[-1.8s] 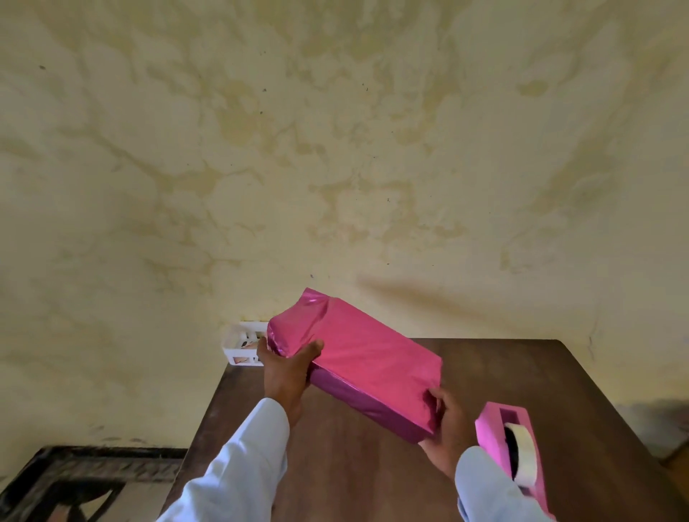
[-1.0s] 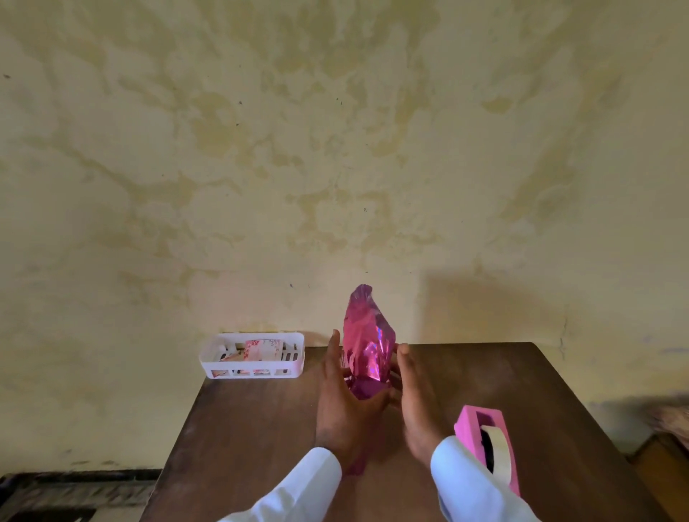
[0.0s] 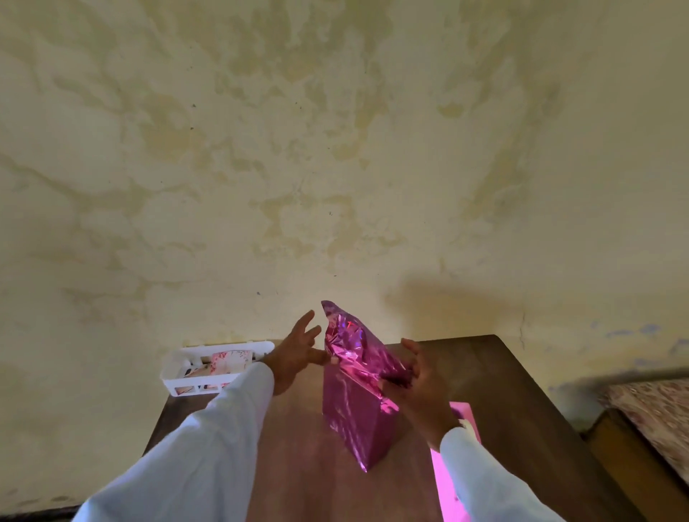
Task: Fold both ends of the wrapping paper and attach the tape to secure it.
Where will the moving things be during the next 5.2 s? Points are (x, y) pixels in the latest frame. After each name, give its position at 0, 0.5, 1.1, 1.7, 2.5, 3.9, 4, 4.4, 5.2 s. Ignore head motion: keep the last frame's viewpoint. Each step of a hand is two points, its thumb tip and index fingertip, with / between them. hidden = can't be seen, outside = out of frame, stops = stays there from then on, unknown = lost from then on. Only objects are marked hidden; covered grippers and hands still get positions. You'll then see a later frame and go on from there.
box wrapped in pink foil paper: (362, 393) (365, 396) (347, 401) (347, 400) (346, 398) (343, 393) stops
left hand: (338, 366)/(317, 314) (350, 367)/(353, 334) (323, 356)/(311, 368) (315, 340)/(310, 359) (348, 353)/(334, 339) (344, 372)/(325, 333) (341, 375)/(326, 340) (334, 345)/(324, 344) (344, 359)/(345, 313)
right hand: (372, 385)/(397, 343) (401, 357)/(407, 349) (398, 338)/(404, 333) (357, 394)/(360, 372) (372, 393)/(392, 348) (365, 404)/(364, 367) (366, 404)/(364, 368) (368, 408)/(366, 373) (370, 406)/(369, 374)

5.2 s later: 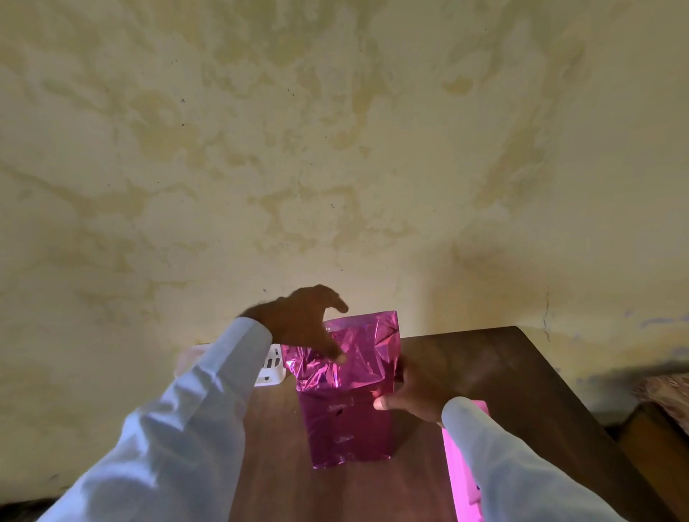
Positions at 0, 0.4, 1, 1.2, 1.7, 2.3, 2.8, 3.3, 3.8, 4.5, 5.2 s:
left hand: (344, 361)/(347, 311) (359, 371)/(341, 338) (351, 361)/(345, 348) (349, 367)/(345, 350) (350, 369)/(349, 353) (350, 372)/(352, 349) (352, 374)/(351, 356) stops
right hand: (376, 407)/(375, 374) (376, 406)/(374, 372) (375, 407)/(372, 368) (375, 409)/(369, 365) (374, 410)/(371, 363) (384, 339)/(366, 331) (376, 336)/(393, 331) (391, 340)/(391, 326) (369, 364)/(396, 365) (392, 340)/(393, 349) (370, 315)/(381, 309)

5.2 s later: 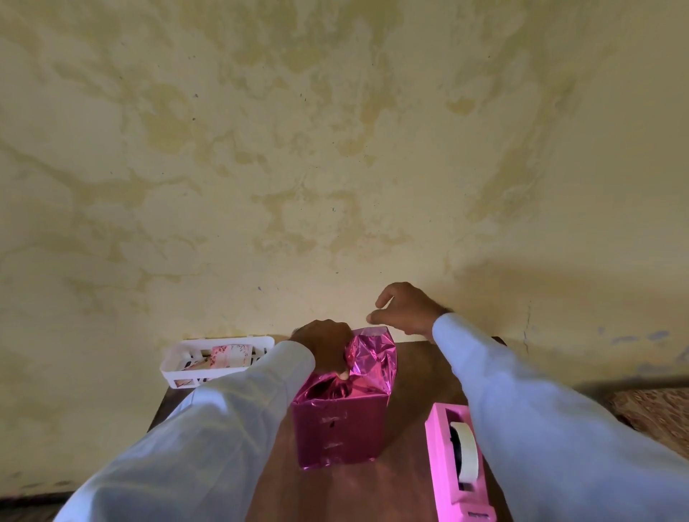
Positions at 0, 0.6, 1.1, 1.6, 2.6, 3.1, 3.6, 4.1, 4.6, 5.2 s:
box wrapped in pink foil paper: (341, 404) (341, 403) (340, 399) (340, 400) (331, 399) stops
left hand: (344, 376)/(345, 355) (345, 373)/(344, 355) (344, 370)/(341, 355) (344, 372)/(344, 353) (343, 366)/(342, 354) (343, 351)/(346, 335) (285, 351)/(308, 346) (291, 326)/(288, 327) (305, 332)/(303, 331) (356, 349)/(359, 324)
right hand: (367, 316)/(377, 311) (399, 322)/(398, 326) (369, 370)/(384, 366) (386, 355)/(388, 364) (328, 418)/(339, 391) (331, 425)/(342, 384) (336, 416)/(342, 385) (339, 412)/(343, 381) stops

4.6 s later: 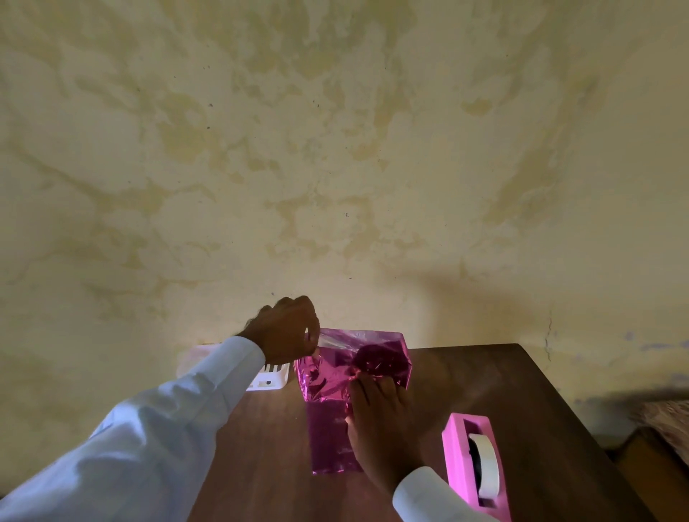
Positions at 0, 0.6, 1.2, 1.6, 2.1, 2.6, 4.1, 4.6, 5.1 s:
box wrapped in pink foil paper: (340, 403) (342, 405) (344, 400) (351, 399) (355, 402) stops
piece of clear tape: hidden hidden hidden hidden hidden hidden hidden (493, 515) outside
left hand: (319, 340)/(317, 339) (370, 358)/(374, 332) (355, 309)/(368, 298) (347, 377)/(354, 378) (350, 379)/(355, 380) (349, 381)/(354, 371) (351, 364)/(353, 371) stops
right hand: (353, 421)/(356, 390) (356, 423)/(357, 395) (351, 431)/(360, 392) (355, 424)/(357, 391) (362, 409)/(358, 389) (368, 385)/(360, 366) (487, 498)/(490, 503) (497, 508)/(495, 512) outside

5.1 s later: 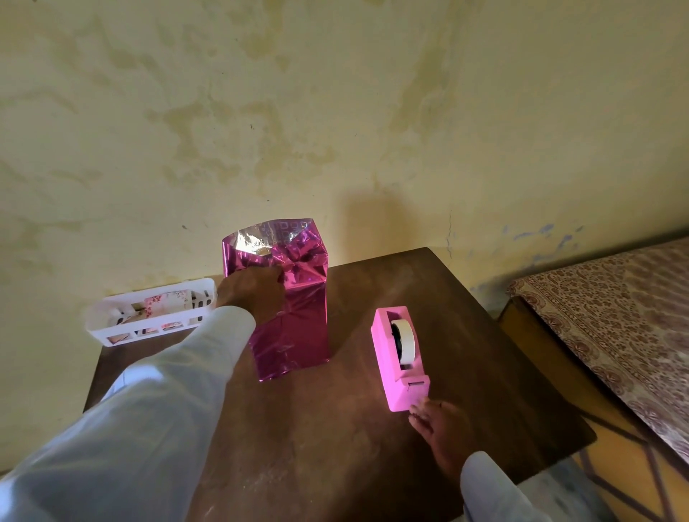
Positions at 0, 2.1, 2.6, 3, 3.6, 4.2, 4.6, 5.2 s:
piece of clear tape: (415, 398) (369, 365) (280, 259) (282, 255) (276, 248) (269, 247) (263, 239) (276, 251)
left hand: (279, 274)/(285, 280) (279, 282)/(283, 284) (277, 285)/(282, 284) (272, 284)/(279, 277) (283, 257)/(254, 230) (264, 256)/(263, 237) (259, 240)/(258, 220) (264, 246)/(247, 223)
right hand: (415, 405)/(413, 403) (368, 374)/(371, 386) (288, 248)/(281, 257) (289, 248)/(283, 255) (284, 255)/(276, 260) (298, 263)/(281, 264) (295, 272)/(263, 240) (292, 272)/(272, 216)

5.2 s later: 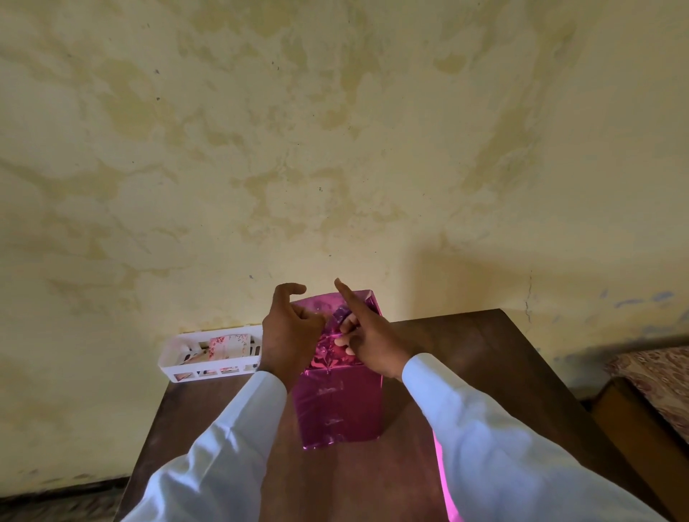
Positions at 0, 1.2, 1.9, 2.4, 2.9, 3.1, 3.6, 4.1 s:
left hand: (320, 312)/(305, 288) (323, 321)/(317, 296) (321, 327)/(310, 299) (320, 326)/(307, 293) (314, 329)/(296, 302) (312, 327)/(294, 302) (314, 333)/(295, 307) (315, 331)/(297, 303)
right hand: (346, 339)/(330, 282) (350, 341)/(338, 285) (352, 341)/(344, 283) (355, 341)/(343, 283) (350, 335)/(334, 279) (343, 337)/(331, 281) (347, 332)/(327, 290) (347, 374)/(352, 360)

